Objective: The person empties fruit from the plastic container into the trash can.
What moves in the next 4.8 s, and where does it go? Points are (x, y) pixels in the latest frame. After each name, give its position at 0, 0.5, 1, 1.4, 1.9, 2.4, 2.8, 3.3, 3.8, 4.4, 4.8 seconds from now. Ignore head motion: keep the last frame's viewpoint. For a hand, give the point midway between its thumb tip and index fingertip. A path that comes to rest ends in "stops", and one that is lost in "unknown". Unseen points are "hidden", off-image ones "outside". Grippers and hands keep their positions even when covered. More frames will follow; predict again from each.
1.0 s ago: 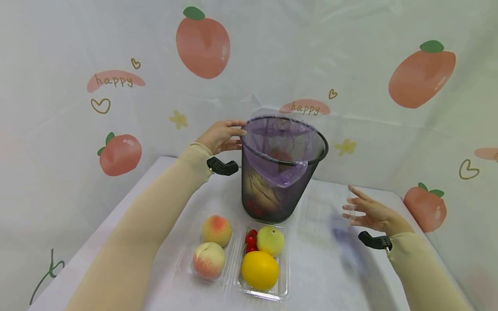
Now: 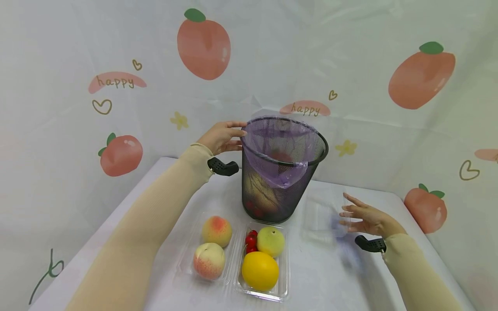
right hand: (342, 200) (348, 207) (347, 210) (346, 212) (345, 212) (354, 211) (363, 202) (359, 201) (335, 215) (309, 238) (297, 247)

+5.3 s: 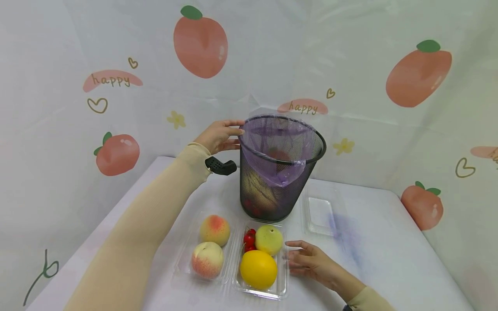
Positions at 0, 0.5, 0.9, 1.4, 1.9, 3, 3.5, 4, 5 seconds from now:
clear plastic container: (261, 260) (261, 260) (262, 260) (261, 260) (263, 261) (262, 261) (262, 261) (263, 261) (274, 261)
yellow lemon: (258, 269) (258, 269) (259, 269) (258, 269) (259, 272) (257, 270) (258, 270) (258, 270) (269, 272)
right hand: (285, 252) (281, 252) (280, 253) (280, 248) (280, 246) (281, 242) (281, 242) (281, 243) (292, 243)

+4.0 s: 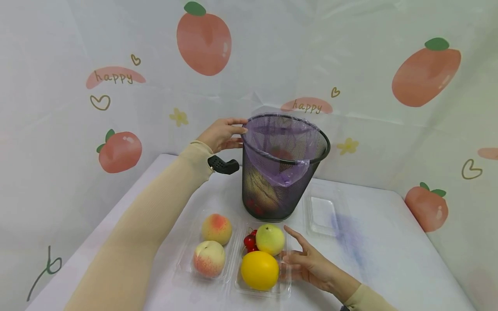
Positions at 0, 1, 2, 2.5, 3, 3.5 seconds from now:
clear plastic container: (265, 261) (276, 261) (302, 253) (315, 246) (328, 240) (345, 232)
yellow lemon: (260, 270) (271, 272) (295, 263) (309, 256) (323, 251) (338, 243)
pale green pear: (270, 238) (280, 239) (304, 229) (318, 222) (330, 217) (345, 209)
bunch of red cherries: (251, 241) (260, 241) (281, 231) (294, 224) (305, 219) (318, 211)
right hand: (283, 243) (294, 244) (321, 235) (336, 228) (349, 223) (366, 216)

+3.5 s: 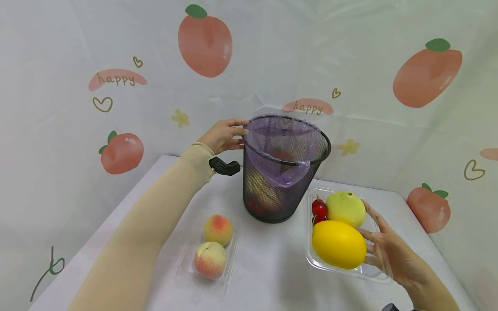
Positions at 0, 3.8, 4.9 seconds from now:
clear plastic container: (345, 233) (369, 153) (351, 132)
yellow lemon: (339, 244) (362, 157) (343, 137)
pale green pear: (345, 210) (376, 130) (360, 111)
bunch of red cherries: (319, 212) (346, 133) (330, 114)
right hand: (367, 217) (397, 136) (378, 112)

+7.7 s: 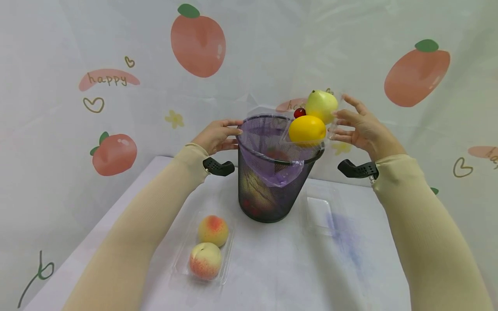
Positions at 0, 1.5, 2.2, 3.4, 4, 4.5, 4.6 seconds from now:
clear plastic container: (310, 126) (308, 124) (307, 124) (304, 123) (302, 122) stops
pale green pear: (321, 106) (314, 104) (312, 105) (306, 107) (303, 108) stops
right hand: (337, 101) (328, 97) (325, 97) (317, 98) (314, 98) stops

